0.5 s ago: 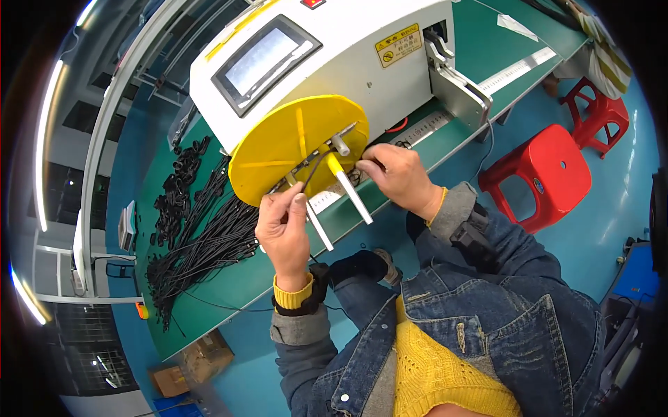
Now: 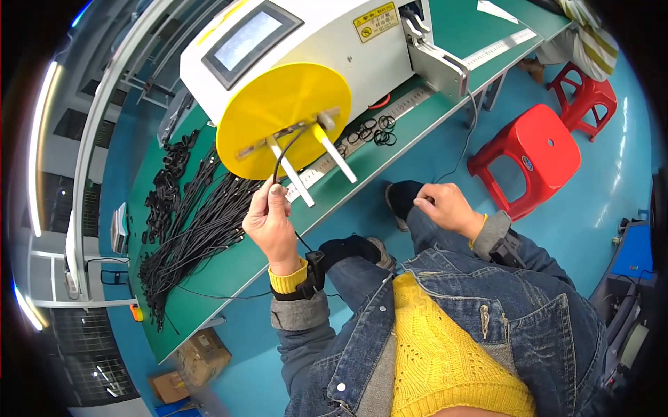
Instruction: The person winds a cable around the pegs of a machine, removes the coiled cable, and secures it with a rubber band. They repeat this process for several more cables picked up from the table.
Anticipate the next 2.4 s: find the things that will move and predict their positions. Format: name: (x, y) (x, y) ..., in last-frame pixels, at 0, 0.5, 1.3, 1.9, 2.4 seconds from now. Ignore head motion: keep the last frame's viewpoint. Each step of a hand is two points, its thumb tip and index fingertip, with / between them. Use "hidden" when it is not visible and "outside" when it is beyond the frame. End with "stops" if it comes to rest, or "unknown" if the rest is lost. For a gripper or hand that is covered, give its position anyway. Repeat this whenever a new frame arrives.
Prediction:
black cable: (277, 172) (312, 165) (325, 163) (322, 160) (350, 194)
left hand: (278, 187)/(275, 176) (291, 200)/(282, 187) (317, 177)/(290, 152) (316, 179)/(290, 151) (357, 212)/(339, 199)
right hand: (417, 202)/(421, 199) (412, 208)/(415, 206) (341, 178)/(343, 153) (328, 190)/(326, 123) (353, 202)/(358, 179)

